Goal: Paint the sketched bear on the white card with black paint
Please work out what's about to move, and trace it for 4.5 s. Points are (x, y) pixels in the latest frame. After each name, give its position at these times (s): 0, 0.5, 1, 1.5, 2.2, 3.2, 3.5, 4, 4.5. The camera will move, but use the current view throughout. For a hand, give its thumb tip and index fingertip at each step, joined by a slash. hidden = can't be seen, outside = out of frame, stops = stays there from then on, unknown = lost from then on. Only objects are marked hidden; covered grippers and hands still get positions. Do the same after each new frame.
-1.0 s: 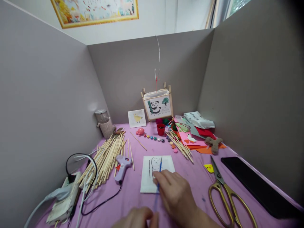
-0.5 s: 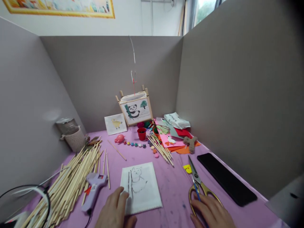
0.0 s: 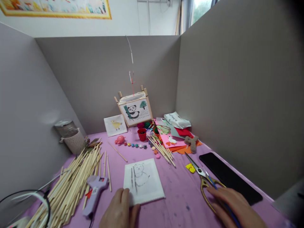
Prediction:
blue paintbrush: (222, 201) (152, 143) (159, 142) (159, 142) (162, 141) (149, 157) (148, 155) (144, 160) (148, 157)
strip of small paint pots: (135, 146) (135, 146) (135, 146) (135, 146) (137, 146) (137, 153) (139, 153) (141, 155) (144, 155)
left hand: (131, 202)/(130, 192) (132, 177)/(132, 176) (128, 172)/(133, 167) (116, 162)/(119, 159) (138, 146)/(141, 147) (125, 147)/(123, 144) (126, 150)/(125, 148) (135, 153)/(132, 151) (138, 156)/(137, 153)
right hand: (215, 205)/(208, 191) (155, 136)/(153, 142) (156, 138)/(154, 143) (155, 139)/(153, 143) (156, 139)/(153, 141) (143, 154)/(140, 153) (140, 155)/(140, 149) (138, 155)/(136, 153) (142, 154)/(137, 150)

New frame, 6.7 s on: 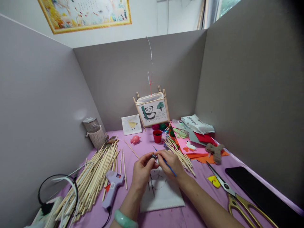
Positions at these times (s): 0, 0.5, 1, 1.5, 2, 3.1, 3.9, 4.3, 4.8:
blue paintbrush: (165, 161) (167, 157) (169, 156) (167, 159) (159, 153) (156, 157) stops
strip of small paint pots: (160, 159) (161, 162) (165, 164) (160, 157) (154, 151) (155, 156) stops
left hand: (156, 158)/(155, 154) (157, 161)/(155, 153) (159, 163)/(157, 154) (148, 156)/(145, 151) (139, 160)/(132, 151) (143, 151)/(145, 149) stops
right hand: (158, 156)/(154, 157) (158, 153)/(156, 156) (158, 153)/(158, 158) (160, 159)/(158, 156) (152, 152)/(150, 150) (152, 156)/(149, 156) stops

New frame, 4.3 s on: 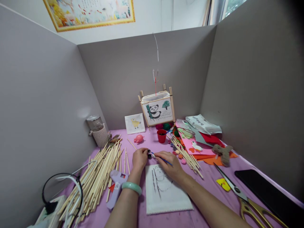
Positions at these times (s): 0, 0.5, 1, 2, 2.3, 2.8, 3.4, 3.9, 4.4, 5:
blue paintbrush: (161, 158) (161, 159) (162, 158) (162, 158) (171, 152) (186, 160) (186, 165) (189, 170) (196, 175) (196, 178)
left hand: (146, 150)/(149, 150) (146, 150)/(149, 149) (146, 150)/(149, 150) (146, 150)/(149, 149) (145, 150)/(145, 145) (151, 169)/(154, 160) (157, 223)/(149, 177) (153, 213)/(147, 176) (157, 211)/(150, 176) (160, 210)/(152, 178)
right hand: (157, 158)/(153, 156) (157, 158)/(153, 157) (158, 157)/(153, 156) (157, 158)/(153, 156) (166, 149)/(164, 149) (181, 155)/(177, 155) (183, 161)/(178, 164) (186, 163)/(183, 170) (188, 168)/(186, 176) (189, 171)/(189, 180)

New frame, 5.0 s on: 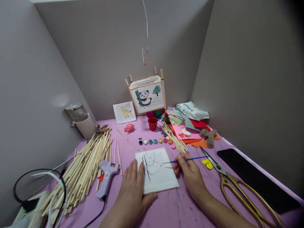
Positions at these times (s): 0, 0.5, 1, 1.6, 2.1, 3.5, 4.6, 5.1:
right hand: (178, 155)/(177, 162) (174, 158)/(174, 165) stops

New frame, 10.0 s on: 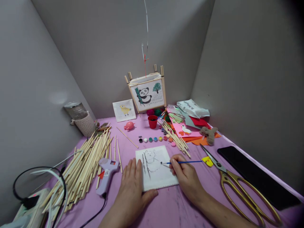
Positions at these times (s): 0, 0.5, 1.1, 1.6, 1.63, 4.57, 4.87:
blue paintbrush: (182, 162) (184, 160) (177, 148) (150, 134) (150, 135) (180, 157) (172, 155)
right hand: (173, 160)/(172, 167) (175, 157)/(171, 159) (168, 146)/(165, 148) (147, 135)/(145, 138) (147, 135)/(145, 137) (174, 154)/(172, 158) (166, 151)/(166, 157)

